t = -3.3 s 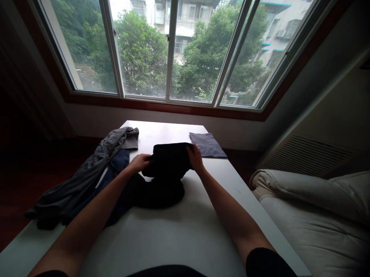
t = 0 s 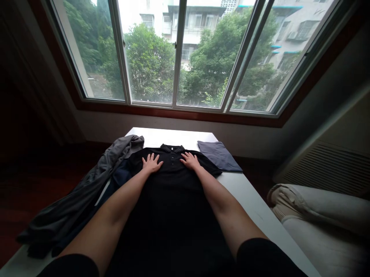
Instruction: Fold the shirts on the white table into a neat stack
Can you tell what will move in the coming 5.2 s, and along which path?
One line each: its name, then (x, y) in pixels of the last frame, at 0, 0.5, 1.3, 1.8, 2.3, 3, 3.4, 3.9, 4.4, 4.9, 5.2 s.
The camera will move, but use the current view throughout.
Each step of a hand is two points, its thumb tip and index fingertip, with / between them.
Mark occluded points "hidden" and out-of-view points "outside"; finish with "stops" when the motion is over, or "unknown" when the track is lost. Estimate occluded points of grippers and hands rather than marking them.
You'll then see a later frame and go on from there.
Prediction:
black polo shirt: (171, 208) (175, 209) (177, 209) (179, 211) (175, 208) (171, 209) (172, 210) (174, 212) stops
left hand: (162, 162)/(158, 156) (162, 161)/(159, 157) (184, 169)/(179, 160) (188, 171)/(185, 164) outside/(250, 251) outside outside (145, 162)/(142, 157) (136, 159)/(134, 158) (165, 160)/(163, 160) (165, 168)/(160, 161)
right hand: (179, 161)/(181, 155) (211, 159)/(213, 160) (214, 153)/(216, 154) (217, 156)/(220, 160) (211, 154)/(212, 153) (185, 167)/(187, 161) (189, 163)/(192, 158) stops

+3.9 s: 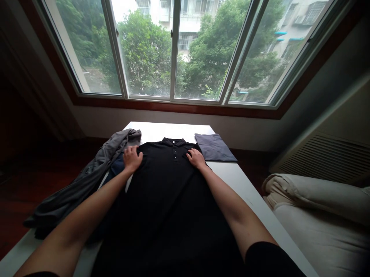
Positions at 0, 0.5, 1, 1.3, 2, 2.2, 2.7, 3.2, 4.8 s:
black polo shirt: (171, 199) (170, 199) (171, 199) (171, 198) (170, 196) (169, 196) (172, 194) (172, 194) (159, 191)
left hand: (142, 153)/(139, 148) (134, 150)/(131, 149) (162, 151)/(160, 151) (162, 158)/(157, 153) unknown
right hand: (187, 154)/(188, 151) (187, 155)/(187, 153) (187, 155)/(187, 153) (185, 156)/(188, 151) (182, 152)/(186, 147) (183, 151)/(187, 147) (195, 155)/(196, 153) (201, 156)/(202, 155) unknown

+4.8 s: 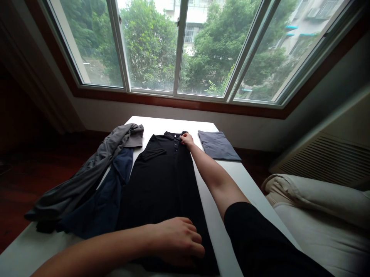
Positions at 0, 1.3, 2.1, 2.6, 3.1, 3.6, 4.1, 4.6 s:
black polo shirt: (164, 189) (168, 193) (174, 192) (175, 191) (167, 190) (167, 190) (168, 193) (162, 192)
left hand: (194, 271)/(196, 259) (172, 165)/(174, 163) (188, 153)/(187, 155) (192, 158)/(186, 151) (163, 150)/(162, 146) (140, 175)/(140, 164) (132, 232)/(144, 220) (134, 258)/(139, 249)

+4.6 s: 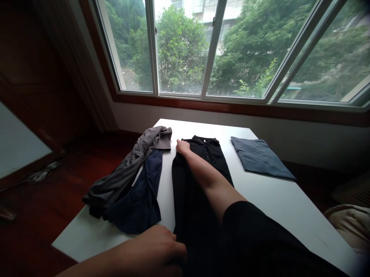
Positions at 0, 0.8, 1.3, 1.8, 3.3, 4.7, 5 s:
black polo shirt: (197, 204) (208, 204) (212, 206) (214, 201) (213, 206) (216, 197) (217, 198)
left hand: outside/(182, 270) (178, 244)/(185, 237) outside/(222, 275) (214, 268)/(223, 254) outside/(247, 267) (186, 244)/(205, 231) (188, 235)/(207, 235)

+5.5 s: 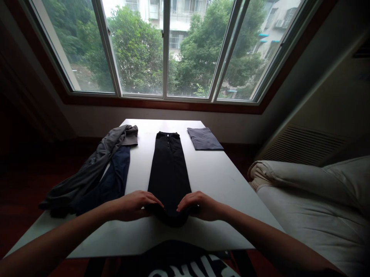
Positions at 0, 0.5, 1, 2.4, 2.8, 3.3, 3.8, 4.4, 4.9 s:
black polo shirt: (169, 174) (170, 198) (168, 179) (166, 180) (165, 182) (166, 179) (166, 185) (167, 178) (195, 191)
right hand: (186, 215)/(178, 212) (189, 178)/(185, 175) (175, 152)/(175, 152) (191, 203)/(183, 202) (198, 209)/(193, 212) (172, 209)/(168, 189) (194, 212)/(183, 206) (187, 203)/(181, 197) (229, 161)/(223, 159)

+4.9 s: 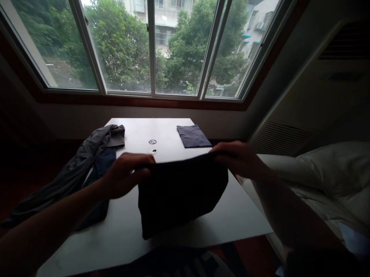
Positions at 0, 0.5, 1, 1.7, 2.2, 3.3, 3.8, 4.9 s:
black polo shirt: (179, 192) (199, 107) (194, 134) stops
navy blue shirt: (97, 175) (97, 175) (97, 175) (97, 175) (100, 190) (103, 200) (115, 196) (138, 204)
left hand: (151, 167)/(150, 171) (186, 91)/(186, 93) (190, 143)/(191, 145) (148, 152)/(149, 146) (111, 154)/(105, 150) (129, 161)/(128, 155) (160, 172)/(166, 165) (123, 152)/(115, 144)
right hand: (212, 159)/(207, 158) (216, 87)/(215, 89) (208, 140)/(209, 140) (178, 145)/(180, 145) (165, 157)/(165, 153) (165, 158)/(164, 154) (165, 155)/(163, 154) (172, 148)/(172, 145)

